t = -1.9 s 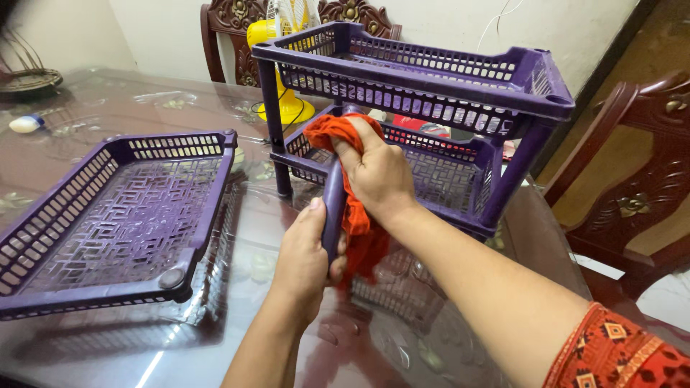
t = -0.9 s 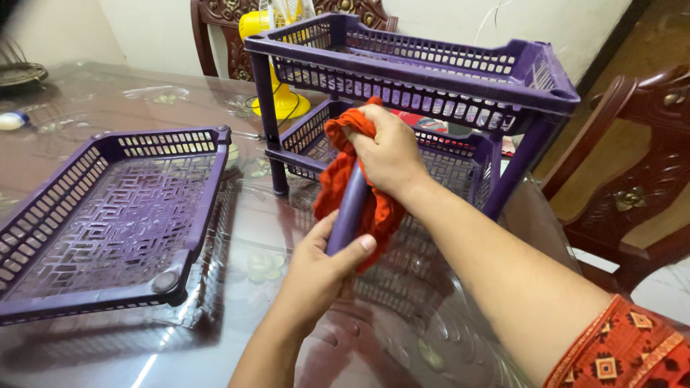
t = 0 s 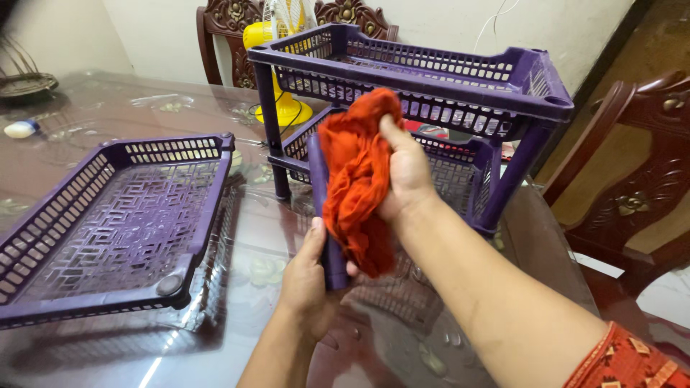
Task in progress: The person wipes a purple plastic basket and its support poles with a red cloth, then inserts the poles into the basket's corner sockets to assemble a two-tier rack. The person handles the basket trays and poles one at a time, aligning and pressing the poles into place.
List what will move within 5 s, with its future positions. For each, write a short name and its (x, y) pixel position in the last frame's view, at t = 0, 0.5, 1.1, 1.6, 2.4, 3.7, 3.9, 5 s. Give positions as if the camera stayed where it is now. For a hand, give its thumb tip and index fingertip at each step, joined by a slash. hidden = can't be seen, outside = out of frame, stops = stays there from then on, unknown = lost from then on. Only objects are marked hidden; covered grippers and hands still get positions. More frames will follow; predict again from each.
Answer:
purple plastic pole: (325, 213) (270, 189) (326, 208) (335, 210) (334, 184) (342, 202) (333, 197) (221, 196)
red cloth: (358, 181) (320, 204) (330, 160) (339, 162) (343, 184) (367, 159) (383, 139) (316, 234)
left hand: (316, 215)/(341, 222) (262, 207)/(294, 193) (308, 210)/(327, 217) (320, 210)/(331, 219) (310, 210)/(328, 219) (350, 220)/(348, 231) (325, 211)/(342, 219) (206, 192)/(244, 180)
right hand: (386, 115)/(361, 111) (302, 196)/(302, 174) (312, 170)/(328, 151) (321, 173)/(324, 164) (304, 186)/(310, 190) (360, 115)/(355, 118) (413, 90)/(392, 90) (332, 154)/(291, 157)

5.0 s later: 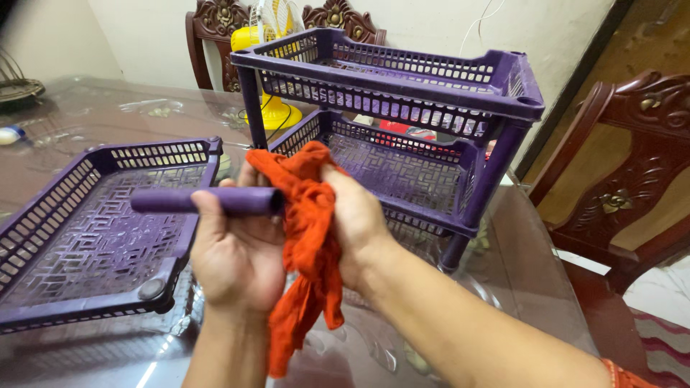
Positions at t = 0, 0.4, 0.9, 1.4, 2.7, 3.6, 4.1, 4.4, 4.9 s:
purple plastic pole: (208, 200) (200, 206) (168, 179) (190, 183) (217, 183) (229, 203) (207, 236) (208, 231) (213, 235)
red cloth: (305, 237) (301, 224) (276, 235) (295, 287) (328, 268) (322, 257) (299, 235) (313, 302) (291, 231)
left hand: (193, 196)/(231, 184) (170, 199)/(226, 166) (172, 186)/(213, 177) (195, 188)/(226, 186) (269, 191)/(264, 180) (274, 201)/(262, 181) (178, 202)/(212, 215) (196, 203)/(203, 218) (213, 219)/(221, 216)
right hand: (320, 157)/(279, 160) (290, 181)/(301, 185) (256, 253)/(255, 226) (272, 237)/(269, 229) (372, 173)/(335, 186) (328, 180)/(331, 191) (296, 223)/(294, 204) (313, 209)/(299, 232) (290, 239)/(289, 224)

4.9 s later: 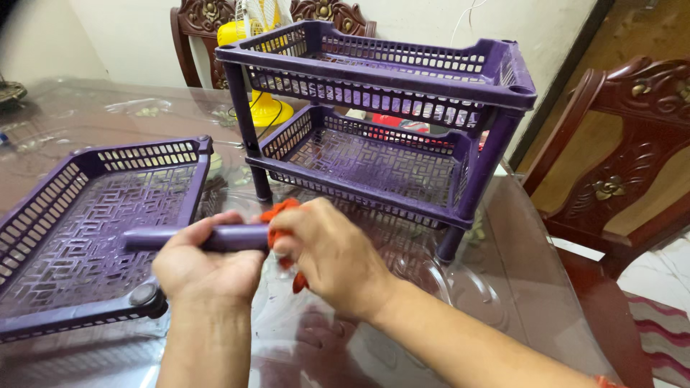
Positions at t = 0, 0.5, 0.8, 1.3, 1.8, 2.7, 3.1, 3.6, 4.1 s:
purple plastic pole: (205, 237) (195, 237) (201, 239) (177, 240) (167, 232) (156, 241) (148, 253) (214, 208) (246, 227)
red cloth: (284, 232) (304, 289) (314, 308) (302, 279) (286, 234) (293, 224) (279, 265) (314, 312) (314, 216)
left hand: (205, 220)/(213, 217) (168, 214)/(182, 222) (156, 214)/(177, 226) (145, 200)/(163, 231) (141, 188)/(195, 217) (115, 199)/(158, 229) (135, 210)/(165, 243) (178, 193)/(219, 183) (244, 187)/(247, 193)
right hand: (283, 240)/(282, 225) (308, 214)/(307, 223) (314, 216)/(285, 237) (293, 215)/(289, 215) (286, 227)/(294, 218) (309, 190)/(298, 182) (271, 241)/(270, 228) (301, 227)/(303, 241) (303, 198)/(308, 162)

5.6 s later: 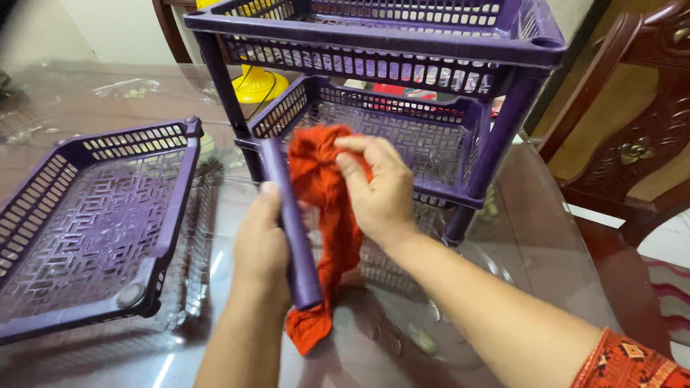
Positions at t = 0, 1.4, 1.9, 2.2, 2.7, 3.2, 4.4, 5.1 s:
purple plastic pole: (291, 224) (316, 246) (294, 209) (305, 231) (309, 215) (293, 205) (293, 220) (283, 214)
red cloth: (326, 210) (298, 182) (300, 199) (283, 155) (330, 131) (323, 170) (303, 181) (321, 178)
left hand: (268, 189)/(295, 205) (296, 201)/(322, 193) (254, 189)/(310, 172) (255, 191)/(297, 161) (291, 183)/(312, 198) (313, 201)/(288, 171) (316, 216)/(297, 181) (304, 211)/(290, 187)
right hand: (336, 160)/(337, 150) (315, 212)/(297, 176) (312, 240)/(289, 205) (294, 198)/(264, 147) (314, 65)/(307, 75) (290, 153)/(301, 138) (287, 154)/(289, 147) (291, 147)/(306, 115)

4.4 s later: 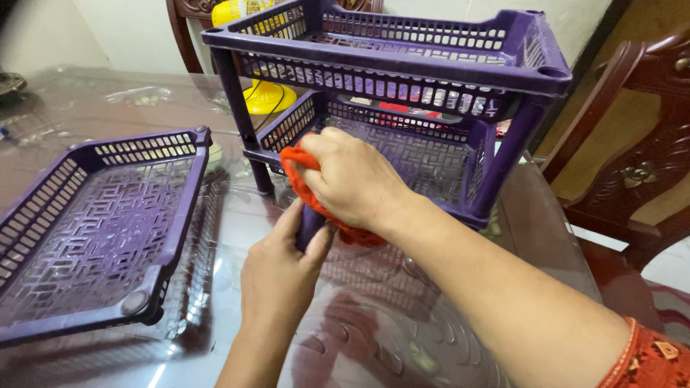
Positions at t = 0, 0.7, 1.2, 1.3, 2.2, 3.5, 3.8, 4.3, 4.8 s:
purple plastic pole: (307, 232) (295, 231) (318, 272) (305, 258) (244, 223) (228, 244) (199, 248) (190, 303) hidden
red cloth: (318, 194) (337, 191) (359, 185) (367, 187) (324, 265) (303, 249) (278, 227) (270, 195) (302, 221)
left hand: (330, 229)/(312, 194) (318, 223)/(305, 200) (329, 218)/(339, 239) (309, 205)/(330, 237) (208, 200)/(239, 194) (230, 191)/(258, 193) (221, 190)/(243, 183) (248, 202)/(297, 191) (300, 257)/(292, 237)
right hand: (304, 168)/(306, 162) (309, 161)/(323, 131) (381, 100)/(354, 122) (404, 110)/(374, 117) (320, 236)/(304, 238) (300, 275)/(307, 254) (261, 250)/(263, 213) (254, 202)/(259, 179) (304, 208)/(283, 190)

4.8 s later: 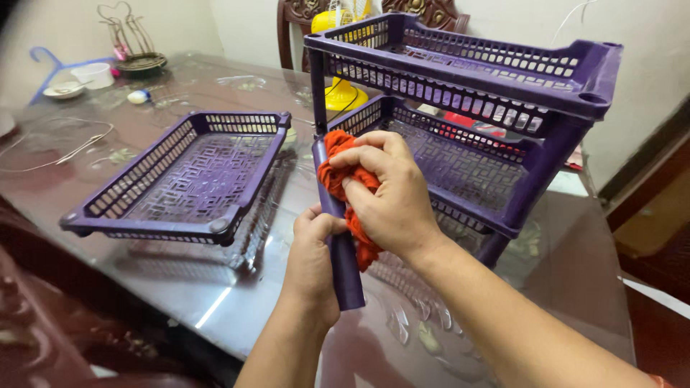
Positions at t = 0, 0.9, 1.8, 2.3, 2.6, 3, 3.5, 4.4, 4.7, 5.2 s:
purple plastic pole: (336, 224) (374, 205) (211, 161) (276, 272) stops
red cloth: (347, 189) (396, 217) (395, 237) (399, 237) (410, 235) (422, 243) (438, 263) (667, 353) outside (637, 144)
single purple basket tray: (192, 176) (192, 176) (192, 176) (212, 183) (251, 223) (254, 227) (278, 271) (285, 266) stops
left hand: (340, 218)/(336, 204) (346, 199)/(357, 187) (214, 170)/(211, 180) (309, 241)/(272, 224) (379, 251)/(349, 206) (354, 287)/(343, 247) (424, 345)/(404, 295) outside/(629, 356) outside/(642, 314) (615, 125)/(575, 154)
right hand: (350, 179)/(338, 163) (383, 213)/(378, 193) (385, 208)/(385, 205) (387, 209)/(387, 205) (400, 204)/(399, 202) (411, 207)/(406, 210) (427, 215)/(420, 213) (684, 293)/(643, 281) outside/(678, 216) (630, 115)/(626, 94)

